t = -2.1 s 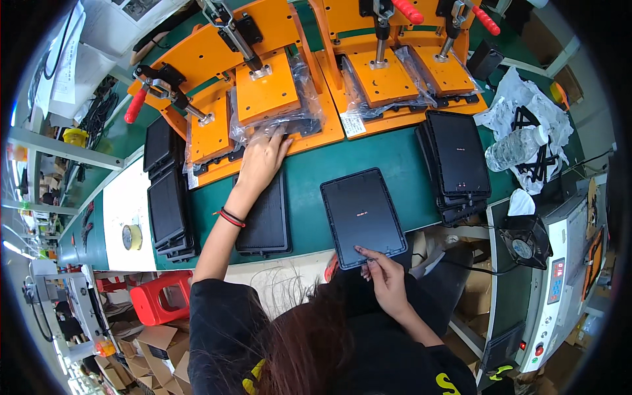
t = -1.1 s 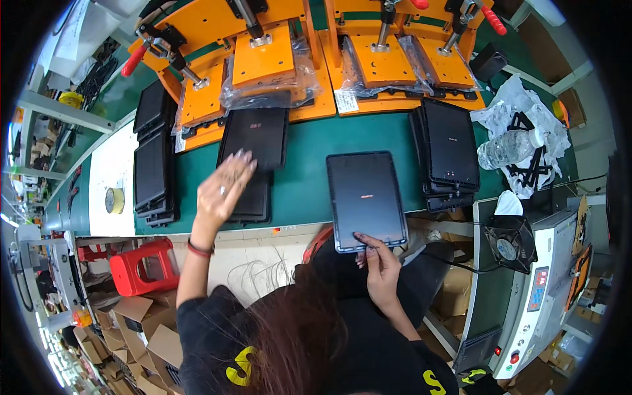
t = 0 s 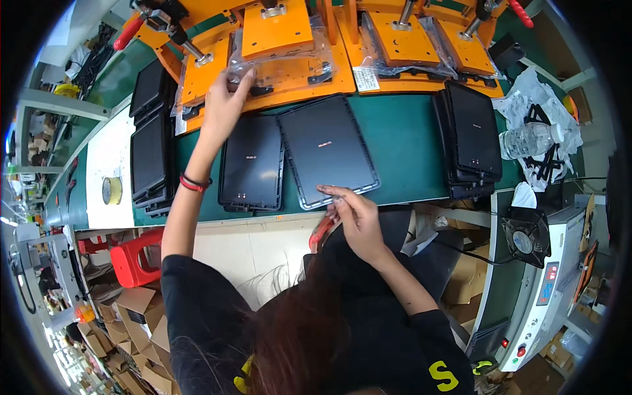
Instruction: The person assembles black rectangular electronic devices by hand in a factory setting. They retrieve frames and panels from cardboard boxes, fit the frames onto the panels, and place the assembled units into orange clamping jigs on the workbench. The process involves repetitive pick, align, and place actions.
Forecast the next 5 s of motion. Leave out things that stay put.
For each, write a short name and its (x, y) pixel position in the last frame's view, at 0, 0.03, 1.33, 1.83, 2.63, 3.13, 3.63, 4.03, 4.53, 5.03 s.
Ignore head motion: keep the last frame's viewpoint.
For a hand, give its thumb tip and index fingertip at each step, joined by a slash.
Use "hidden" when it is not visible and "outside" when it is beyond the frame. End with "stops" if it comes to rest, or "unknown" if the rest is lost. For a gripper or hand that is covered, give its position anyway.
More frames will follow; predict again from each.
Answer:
red-handled toggle clamp with orange press plate: (271, 8) (271, 8) outside (280, 12) hidden hidden hidden hidden hidden hidden
black rectangular plastic frame: hidden hidden hidden hidden hidden (315, 388) (316, 393) outside (507, 352) (513, 350)
right hand: (338, 198)/(324, 190) (335, 196)/(320, 188) (289, 129)/(270, 125) (343, 166)/(323, 157) outside (310, 384)/(307, 387) (308, 385)/(306, 389) outside (489, 383)/(506, 374) (505, 384)/(506, 380)

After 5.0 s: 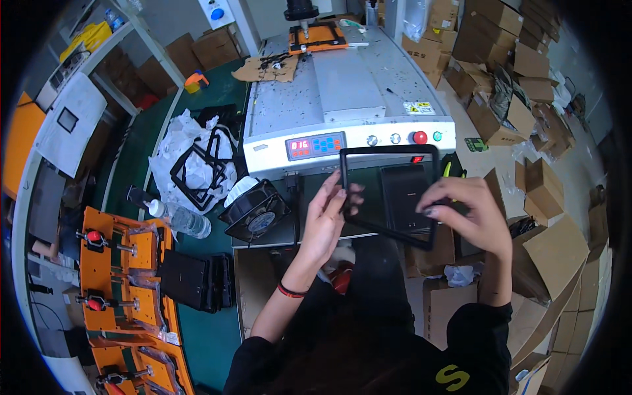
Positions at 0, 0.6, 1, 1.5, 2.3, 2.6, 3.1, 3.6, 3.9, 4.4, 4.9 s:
black rectangular plastic frame: (389, 195) (410, 151) (385, 201) (365, 203) (392, 189) (397, 191) (408, 191) (400, 189) (425, 135) (384, 230) (375, 221)
left hand: (342, 191)/(343, 169) (347, 197)/(354, 194) (348, 198)/(354, 197) (339, 195)/(338, 183) outside outside outside (262, 328)/(285, 318) (292, 197)/(329, 198) (290, 196)/(329, 182) (318, 199)/(339, 183)
right hand: (431, 212)/(428, 205) (465, 172)/(459, 166) (413, 200)/(411, 198) (373, 206)/(375, 197) (416, 187)/(409, 187) (418, 191)/(411, 189) (423, 187)/(416, 186) (436, 185)/(428, 184) (466, 215)/(459, 209) (438, 222)/(427, 219) (414, 237)/(407, 225)

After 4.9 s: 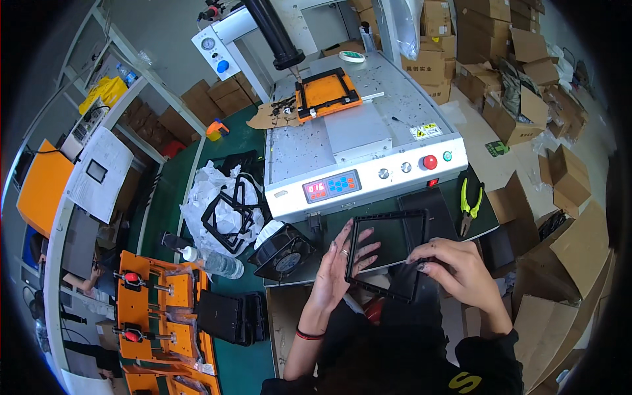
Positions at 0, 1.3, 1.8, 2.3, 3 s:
black rectangular plastic frame: (387, 255) (466, 196) (353, 85) (326, 111) (336, 113)
black rectangular plastic frame: (327, 92) (327, 94) (319, 192) (330, 274) (378, 282)
left hand: (333, 239)/(355, 220) (346, 96)/(291, 85) (344, 225)/(270, 191) (345, 324)/(294, 264) (375, 330)/(341, 266)
right hand: (423, 267)/(416, 256) (497, 217)/(493, 214) (365, 101)/(362, 99) (329, 131)/(332, 130) (441, 181)/(457, 157)

